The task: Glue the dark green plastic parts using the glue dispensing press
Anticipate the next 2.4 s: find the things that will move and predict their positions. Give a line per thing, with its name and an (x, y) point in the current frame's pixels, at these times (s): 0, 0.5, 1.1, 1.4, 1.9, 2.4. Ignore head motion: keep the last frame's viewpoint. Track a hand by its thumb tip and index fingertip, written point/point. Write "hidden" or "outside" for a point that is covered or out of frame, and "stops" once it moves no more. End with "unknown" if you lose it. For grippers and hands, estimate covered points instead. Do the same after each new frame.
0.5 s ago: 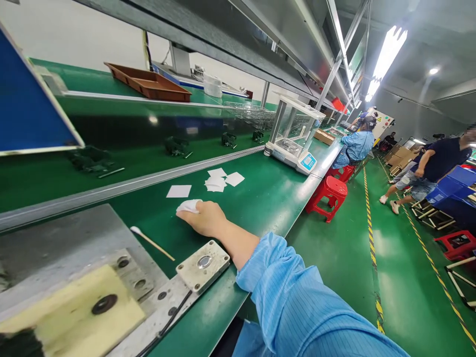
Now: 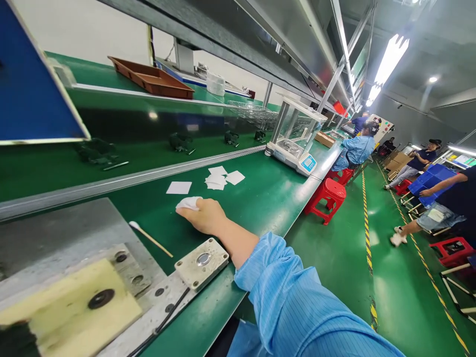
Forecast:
right hand: (173, 214)/(185, 213) (183, 214)/(189, 219) (190, 211)/(197, 210) stops

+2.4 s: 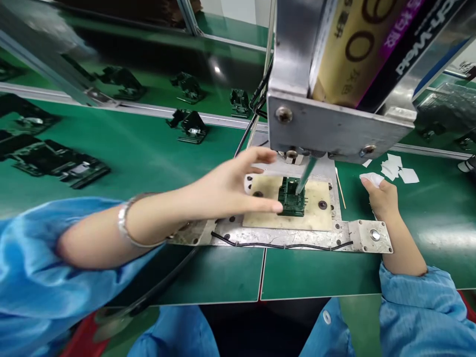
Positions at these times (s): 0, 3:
right hand: (362, 178)/(362, 179) (369, 186)/(369, 192)

